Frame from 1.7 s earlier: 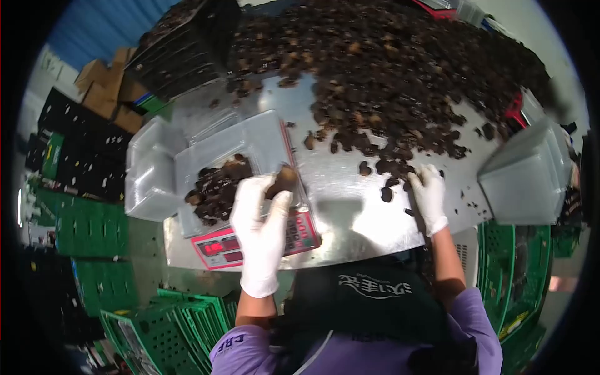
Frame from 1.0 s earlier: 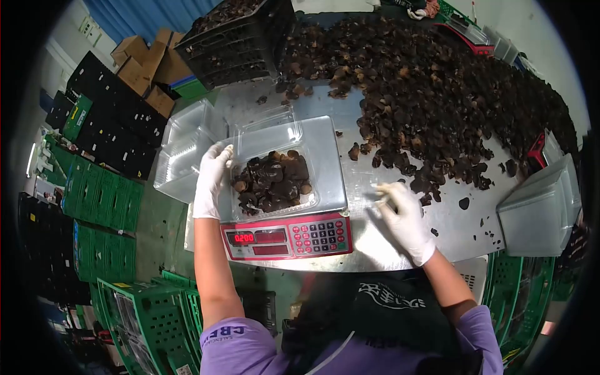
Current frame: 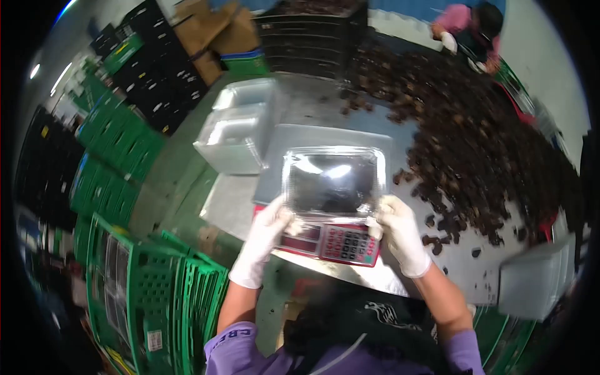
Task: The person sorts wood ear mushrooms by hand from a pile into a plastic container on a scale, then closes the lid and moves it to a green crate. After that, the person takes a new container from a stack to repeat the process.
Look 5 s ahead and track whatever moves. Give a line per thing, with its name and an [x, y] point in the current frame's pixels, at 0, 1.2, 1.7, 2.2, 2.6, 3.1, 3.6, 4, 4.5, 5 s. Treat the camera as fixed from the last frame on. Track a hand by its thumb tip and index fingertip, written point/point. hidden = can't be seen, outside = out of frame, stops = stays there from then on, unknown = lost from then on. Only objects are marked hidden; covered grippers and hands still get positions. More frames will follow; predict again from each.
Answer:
clear plastic clamshell container: [333, 183] [104, 318] hidden hidden hidden hidden hidden hidden hidden hidden
clear plastic clamshell container: hidden hidden hidden hidden hidden hidden [233, 122] [223, 85] [328, 176] [325, 173]
left hand: [291, 211]/[294, 194] [102, 314]/[91, 305] [291, 309]/[284, 308] [305, 286]/[298, 287] [298, 287]/[292, 288] [275, 278]/[275, 277] [224, 142]/[226, 139] [209, 107]/[208, 101] [343, 217]/[355, 196] [447, 228]/[455, 215]
right hand: [376, 215]/[375, 207] [348, 283]/[345, 283] [435, 370]/[433, 371] [378, 331]/[377, 331] [393, 345]/[393, 343] [413, 328]/[410, 326] [429, 332]/[428, 331] [458, 321]/[460, 317] [420, 251]/[421, 241] [457, 274]/[457, 268]

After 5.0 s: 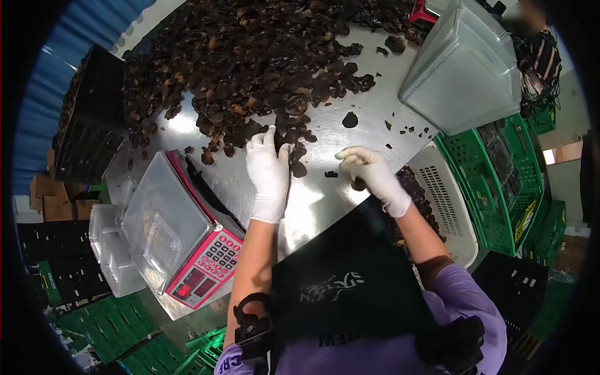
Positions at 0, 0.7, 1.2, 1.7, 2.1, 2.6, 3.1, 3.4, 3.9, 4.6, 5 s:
handful of wood ear mushrooms: hidden hidden hidden [252, 130] [263, 132] [251, 167] [286, 172] [287, 173] [295, 139] [152, 233] [150, 260]
handful of wood ear mushrooms: hidden hidden hidden hidden [323, 126] [323, 118] [315, 122] [309, 121] [327, 123] [300, 128] [138, 237]
left hand: [280, 147]/[274, 128] [283, 170]/[259, 154] [269, 163]/[261, 152] [253, 129]/[250, 125] [263, 142]/[259, 126] [249, 166]/[245, 163] [306, 172]/[275, 156] [290, 171]/[286, 167] [298, 146]/[293, 135] [169, 219]/[159, 217] [163, 250]/[151, 245]
right hand: [344, 167]/[339, 160] [299, 128]/[293, 113] [305, 120]/[302, 101] [354, 109]/[344, 101] [312, 138]/[312, 121] [324, 131]/[324, 119] [317, 128]/[318, 119] [310, 126]/[308, 114] [327, 127]/[325, 115] [302, 131]/[298, 124] [144, 249]/[132, 242]

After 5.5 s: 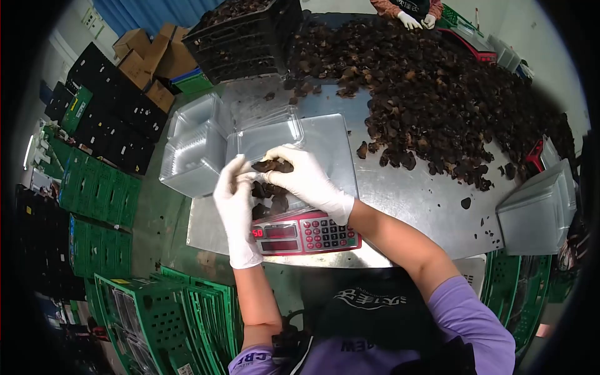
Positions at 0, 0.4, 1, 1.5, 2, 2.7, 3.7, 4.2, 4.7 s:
handful of wood ear mushrooms: [273, 167] [322, 130] [270, 185] [299, 175] hidden hidden hidden hidden hidden
heap of wood ear mushrooms: hidden hidden hidden [453, 108] [451, 125] [462, 133] [434, 113] [445, 152] [447, 164]
left hand: [247, 177]/[241, 157] [275, 172]/[272, 160] [223, 197]/[217, 187] [435, 258]/[441, 236] [389, 95]/[364, 85] [443, 77]/[431, 86] [365, 51]/[356, 55] [425, 105]/[430, 107] [445, 130]/[442, 128]
right hand: [269, 176]/[267, 160] [313, 123]/[310, 116] [271, 192]/[267, 165] [481, 170]/[481, 151] [486, 168]/[498, 163] [486, 166]/[494, 157] [488, 170]/[492, 163] [486, 164]/[491, 161] [488, 160]/[494, 159]

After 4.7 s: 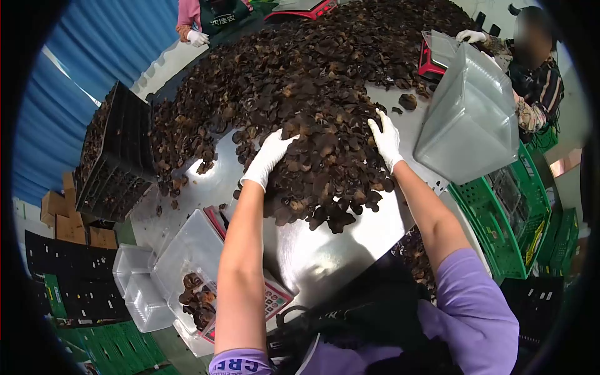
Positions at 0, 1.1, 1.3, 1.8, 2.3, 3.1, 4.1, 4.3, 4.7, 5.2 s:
heap of wood ear mushrooms: [328, 159] [314, 161] stops
clump of wood ear mushrooms: hidden hidden hidden hidden hidden hidden [351, 224] [351, 224] [348, 218] [388, 223]
left hand: [298, 136]/[298, 132] [329, 260]/[284, 249] [335, 263]/[291, 248] [322, 260]/[277, 253] [325, 280]/[317, 259] [312, 254]/[308, 246] [308, 260]/[305, 253] [310, 273]/[299, 253] [298, 291]/[296, 284] [298, 288]/[294, 281]
right hand: [370, 120]/[378, 110] [320, 256]/[306, 248] [329, 241]/[325, 241] [297, 243]/[282, 228] [441, 258]/[437, 240] [354, 237]/[351, 210] [436, 249]/[437, 235] [377, 243]/[371, 226] [349, 213]/[340, 203] [397, 212]/[386, 204]

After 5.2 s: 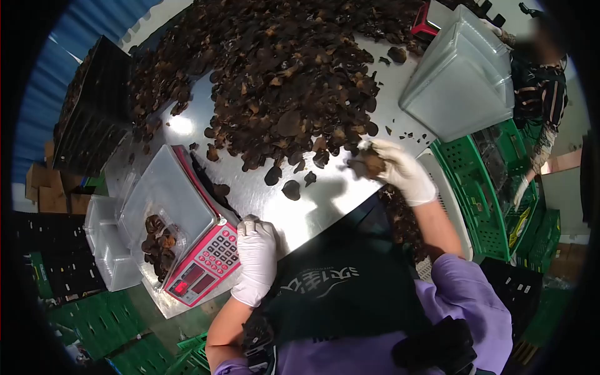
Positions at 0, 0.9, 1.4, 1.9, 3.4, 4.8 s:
left hand: [265, 235]/[262, 227] [284, 209]/[270, 194] [279, 165]/[269, 158] [264, 198]/[257, 196] [269, 210]/[257, 187] [265, 242]/[263, 231]
right hand: [378, 151]/[366, 143] [310, 168]/[302, 159] [301, 173]/[295, 159] [306, 108]/[306, 104] [385, 165]/[388, 159] [329, 167]/[330, 160]

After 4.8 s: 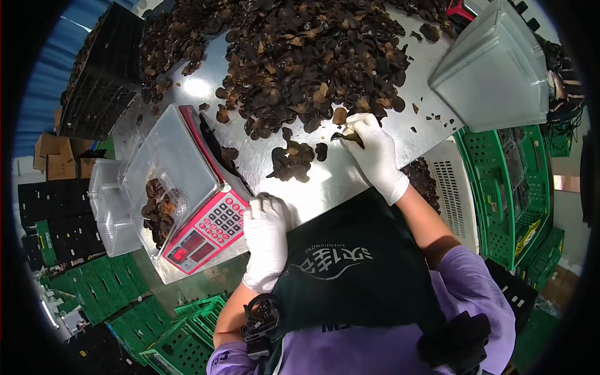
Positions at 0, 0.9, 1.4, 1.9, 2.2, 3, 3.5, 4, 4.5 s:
large handful of wood ear mushrooms: [292, 161] [319, 154] [324, 149] [310, 160] [306, 155] [150, 201] [157, 201] stops
left hand: [270, 214]/[270, 201] [308, 170]/[306, 160] [303, 185]/[264, 132] [313, 182]/[297, 150] [314, 170]/[286, 134] [154, 214]/[133, 203] [275, 217]/[272, 209] [289, 197]/[283, 194] [277, 136]/[269, 126]
right hand: [349, 139]/[350, 131] [337, 158]/[342, 148] [332, 149]/[335, 132] [318, 171]/[311, 136] [316, 164]/[311, 132] [154, 213]/[137, 190] [248, 135]/[244, 129] [326, 142]/[315, 127] [306, 125]/[305, 114]

